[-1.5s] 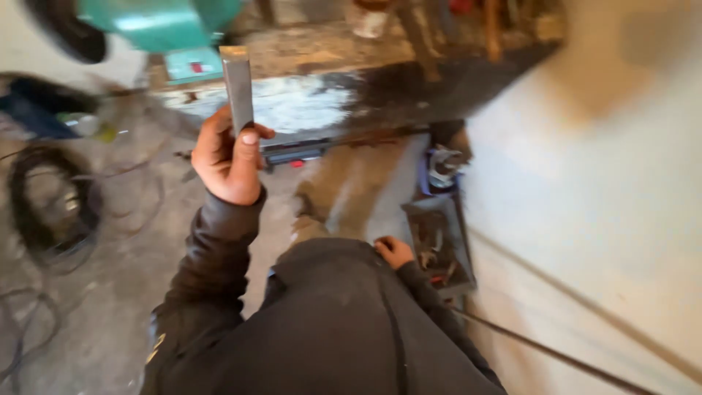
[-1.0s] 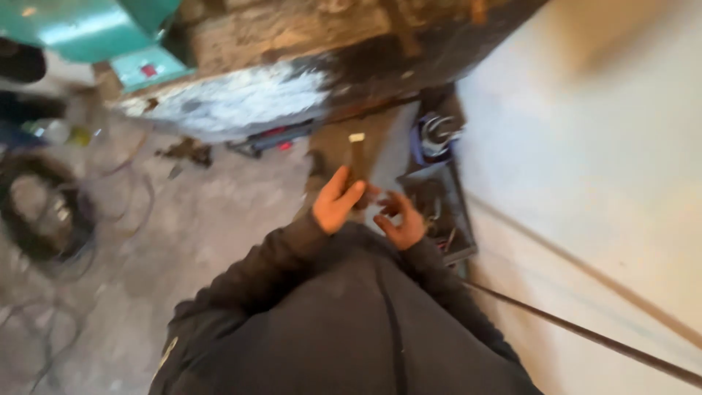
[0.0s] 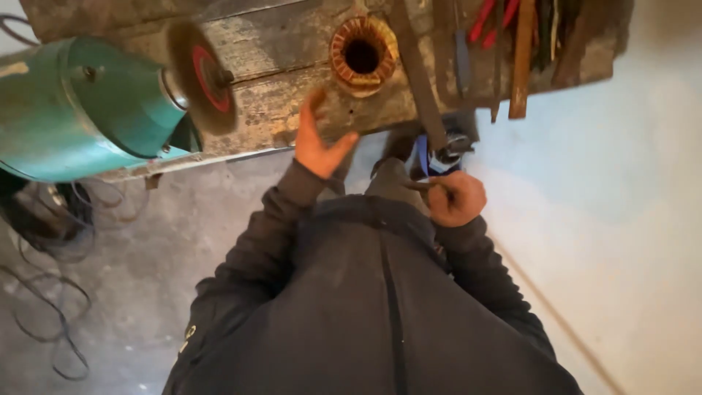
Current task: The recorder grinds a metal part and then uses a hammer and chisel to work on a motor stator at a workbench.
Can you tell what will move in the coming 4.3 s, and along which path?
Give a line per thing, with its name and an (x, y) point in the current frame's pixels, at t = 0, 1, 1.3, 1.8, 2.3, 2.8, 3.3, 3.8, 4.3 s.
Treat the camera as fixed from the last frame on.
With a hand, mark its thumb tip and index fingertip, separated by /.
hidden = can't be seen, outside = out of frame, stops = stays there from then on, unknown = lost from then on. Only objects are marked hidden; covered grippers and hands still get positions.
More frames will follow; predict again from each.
flat steel chisel: (428, 189) (471, 112) (395, 124) (364, 113) (364, 106) (363, 105) (365, 111) stops
motor stator with copper windings: (363, 57) (374, 33) (345, 52) (329, 63) (342, 57) (348, 58) (349, 60) (352, 72) (352, 78)
left hand: (353, 132)/(321, 90) (393, 121)/(332, 90) (388, 130)/(328, 97) (382, 129)/(322, 99) (381, 127)/(325, 97) (387, 134)/(326, 101) (384, 128)/(326, 103) stops
right hand: (438, 183)/(435, 179) (514, 112)/(506, 103) (410, 159)/(416, 129) (372, 148)/(377, 124) (377, 137)/(377, 119) (372, 148)/(371, 123) (375, 152)/(377, 128) stops

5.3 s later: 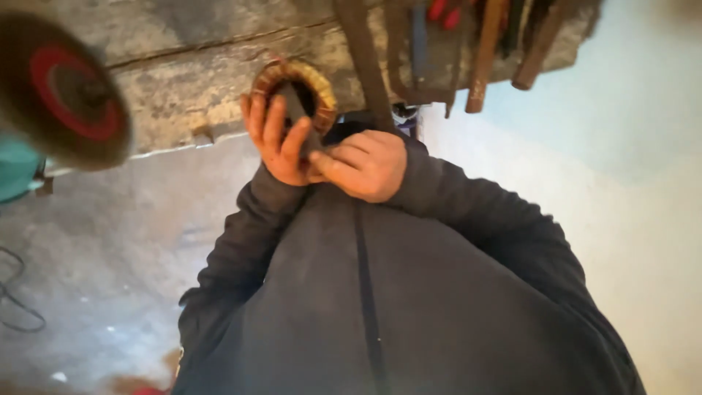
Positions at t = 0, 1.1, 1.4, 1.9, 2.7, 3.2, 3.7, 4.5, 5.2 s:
flat steel chisel: (302, 128) (307, 128) (303, 126) (306, 127) (302, 81) (319, 77) (315, 68) (316, 72) (329, 80)
motor stator with copper windings: (294, 99) (268, 66) (268, 66) (268, 66) (268, 66) (268, 66) (268, 66) (268, 66) (272, 55)
heavy wooden-handled hammer: (554, 22) (554, 22) (554, 22) outside (434, 182) (364, 175) (371, 197) (376, 183) (360, 170)
left hand: (322, 163)/(282, 124) (341, 144)/(325, 127) (338, 139)/(319, 125) (338, 144)/(318, 131) (350, 125)/(369, 114) (354, 102)/(341, 93) (343, 107)/(348, 96) (343, 107)/(345, 97) (334, 103)/(335, 95)
right hand: (328, 170)/(315, 154) (519, 60)/(528, 47) (570, 23)/(594, 5) outside (414, 146)/(432, 137) (354, 146)/(357, 141) (356, 150)/(360, 141) (359, 134)/(358, 117) (349, 135)/(356, 131)

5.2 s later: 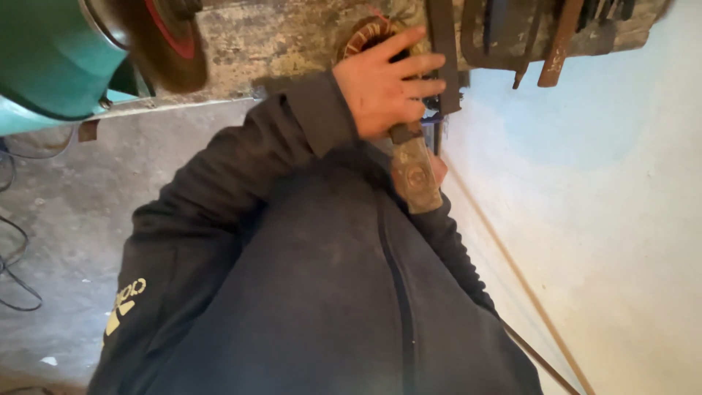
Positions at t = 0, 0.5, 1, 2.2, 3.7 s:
flat steel chisel: (399, 97) (397, 95) (397, 85) (395, 86) (415, 122)
motor stator with copper windings: (378, 49) (368, 34) (358, 41) (356, 47) (376, 74)
heavy wooden-handled hammer: (416, 176) (426, 165) (414, 164) (536, 225) (474, 157)
left hand: (398, 118)/(401, 110) (392, 116)/(413, 105) (400, 108)/(414, 97) (387, 90)/(420, 70) (432, 119)/(446, 102)
right hand: (393, 161)/(400, 158) (401, 169)/(413, 161) (405, 172)/(411, 159) (478, 193)/(482, 193) (445, 179)/(446, 183)

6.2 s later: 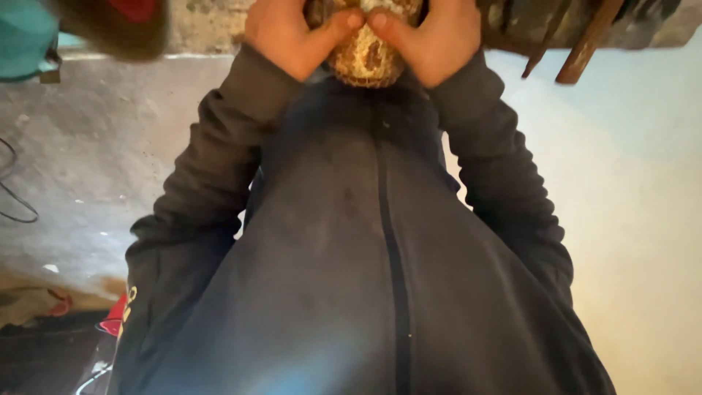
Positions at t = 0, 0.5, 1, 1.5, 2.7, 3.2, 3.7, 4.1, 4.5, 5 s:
motor stator with copper windings: (365, 42) outside (378, 40) (384, 41) (376, 46) stops
left hand: (350, 25)/outside outside outside outside outside outside outside outside outside outside
right hand: (378, 22)/outside (395, 45)/outside (413, 65)/outside (417, 61)/outside outside (512, 2)/outside outside outside outside outside

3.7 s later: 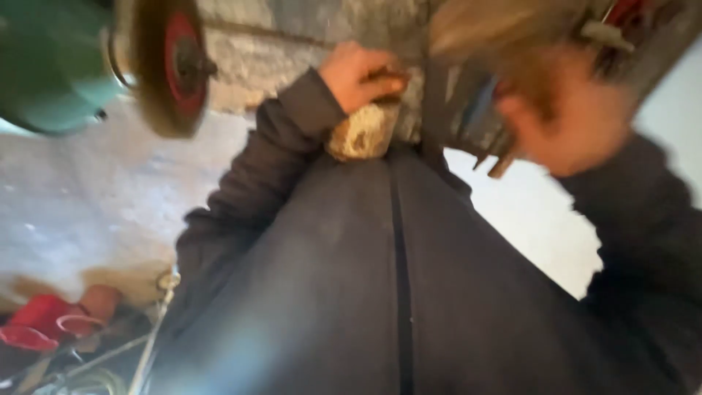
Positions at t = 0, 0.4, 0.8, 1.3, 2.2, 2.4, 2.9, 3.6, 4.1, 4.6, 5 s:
flat steel chisel: (386, 77) (386, 80) (389, 80) (393, 75) (410, 63) (404, 60) (399, 58) (465, 79) (478, 77) (429, 48) (415, 22)
motor stator with copper windings: (365, 125) (365, 125) (365, 125) (365, 125) (393, 96) (389, 88) (382, 86) (374, 91) (370, 106) (371, 107) (370, 102)
heavy wooden-handled hammer: (518, 55) (483, 65) (496, 63) (508, 63) (474, 42) stops
left hand: (400, 83)/(396, 73) (403, 85)/(405, 76) (403, 90)/(401, 82) (400, 88)/(406, 74) (408, 112)/(389, 37) (408, 109)/(394, 45) (411, 95)/(384, 24) (398, 96)/(376, 32) (390, 113)/(369, 40) (390, 117)/(372, 36) (395, 105)/(379, 29)
right hand: (510, 106)/(544, 52) (500, 107)/(519, 65) (508, 110)/(522, 67) (498, 96)/(534, 54) (411, 83)/(417, 65) (410, 80)/(414, 56) (404, 87)/(407, 58) (487, 78)/(480, 72) (504, 81)/(499, 71) (443, 59)/(445, 37) (413, 37)/(422, 11)

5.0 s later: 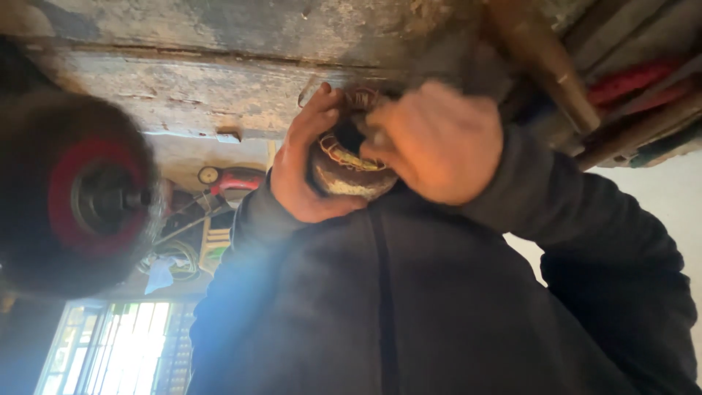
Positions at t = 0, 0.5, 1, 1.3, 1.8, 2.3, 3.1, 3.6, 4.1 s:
flat steel chisel: (371, 128) (379, 126) (367, 133) (367, 124) (355, 140) (348, 161) (345, 146) (336, 150) (349, 142)
motor stator with copper windings: (355, 147) (352, 152) (347, 162) (356, 162) stops
heavy wooden-handled hammer: (532, 46) (532, 46) (532, 46) (532, 46) (473, 14) (557, 69) (497, 73) (463, 76) (624, 36)
left hand: (363, 201)/(328, 116) (342, 163)/(337, 103) (330, 156)/(339, 109) (369, 148)/(369, 105) (363, 155)/(359, 133) (358, 171)/(351, 149) (356, 167)/(350, 147) (358, 169)/(354, 151) (355, 161)/(349, 143)
right hand: (370, 145)/(377, 116) (377, 141)/(388, 116) (363, 141)/(383, 121) (357, 140)/(395, 123) (460, 77)/(483, 42) (504, 212)/(549, 140) (475, 195)/(511, 128) (449, 205)/(466, 148) (518, 208)/(553, 166)

